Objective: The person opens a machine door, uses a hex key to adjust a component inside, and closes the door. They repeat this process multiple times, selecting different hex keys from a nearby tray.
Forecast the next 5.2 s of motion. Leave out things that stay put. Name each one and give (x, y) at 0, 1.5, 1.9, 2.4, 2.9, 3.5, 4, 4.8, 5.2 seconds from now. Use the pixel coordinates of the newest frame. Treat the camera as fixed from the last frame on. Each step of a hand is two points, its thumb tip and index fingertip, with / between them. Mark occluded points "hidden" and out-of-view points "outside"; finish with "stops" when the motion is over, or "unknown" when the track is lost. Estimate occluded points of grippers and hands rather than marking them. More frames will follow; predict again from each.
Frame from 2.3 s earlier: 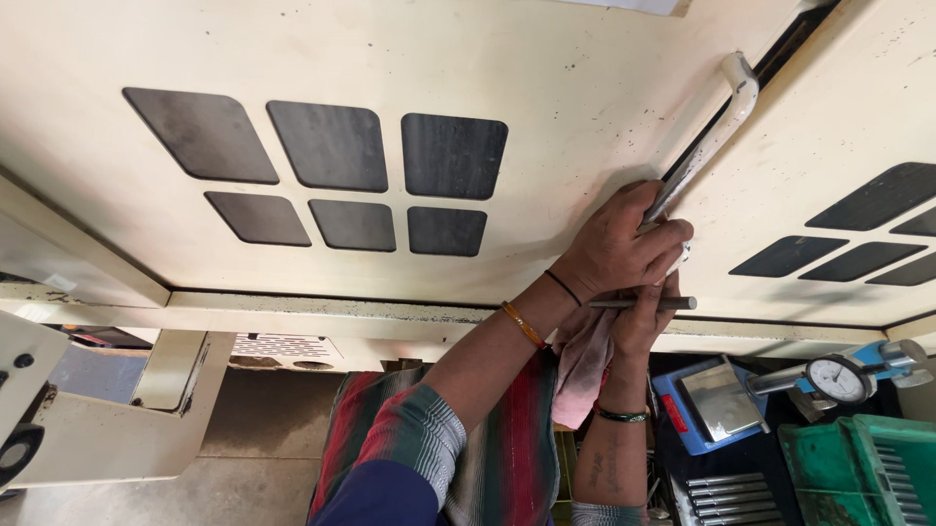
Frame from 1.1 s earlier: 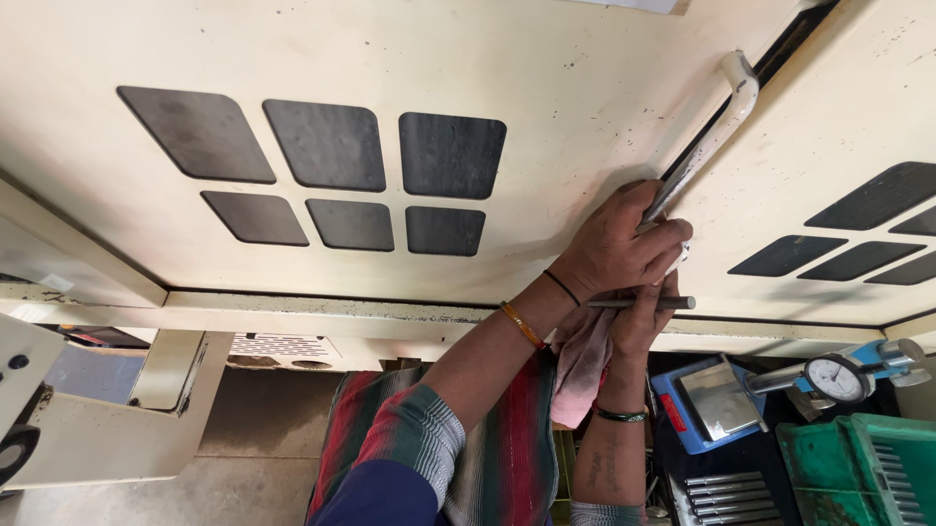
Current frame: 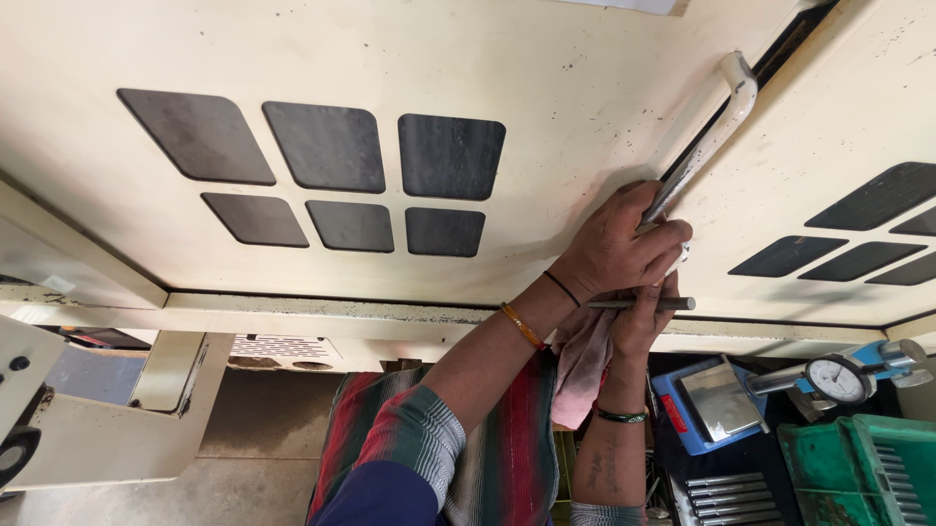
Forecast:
cream sliding machine door with windows and handle: (393, 199) (393, 198) (393, 199) (395, 199) (402, 200) (377, 196) (199, 180) outside outside
dull steel rod: (639, 304) (640, 304) (640, 304) (641, 305) (644, 305) (655, 308) (593, 298) (410, 130) (375, 120)
left hand: (679, 247)/(685, 232) (678, 250)/(683, 233) (678, 248)/(684, 233) (681, 251)/(688, 233) (692, 223)/(666, 182) (670, 197)/(666, 168) (491, 190)/(466, 149) (219, 131)/(216, 167) (150, 124)/(152, 157)
right hand: (659, 279)/(654, 252) (656, 281)/(653, 254) (657, 279)/(654, 254) (659, 279)/(655, 254) (659, 281)/(651, 261) (674, 276)/(658, 277) (574, 286)/(578, 270) (417, 101)/(424, 96) (375, 54)/(390, 81)

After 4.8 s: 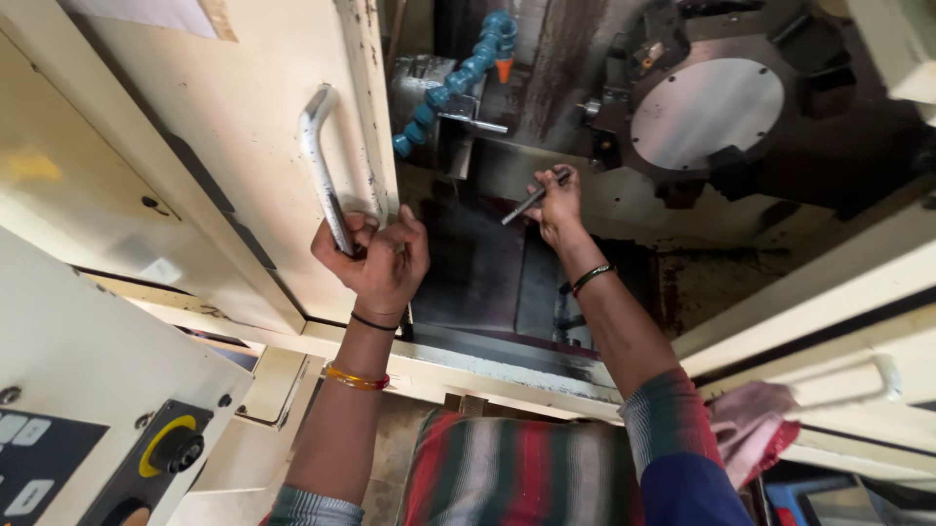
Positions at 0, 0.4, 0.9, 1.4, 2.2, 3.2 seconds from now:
cream sliding machine door with windows and handle: (252, 168) (183, 145) (148, 144) (162, 150) (191, 160) (174, 156)
dull steel rod: (535, 197) (502, 184) (499, 163) (512, 155) (468, 187) (474, 210)
left hand: (402, 211)/(397, 243) (347, 198)/(346, 228) (332, 196)/(329, 227) (324, 192)/(324, 219) (321, 190)/(318, 221) (316, 198)/(315, 231)
right hand: (547, 172)/(554, 167) (515, 128)/(521, 149) (514, 130)/(525, 138) (523, 121)/(542, 116) (474, 147)/(500, 129) (474, 166)/(494, 137)

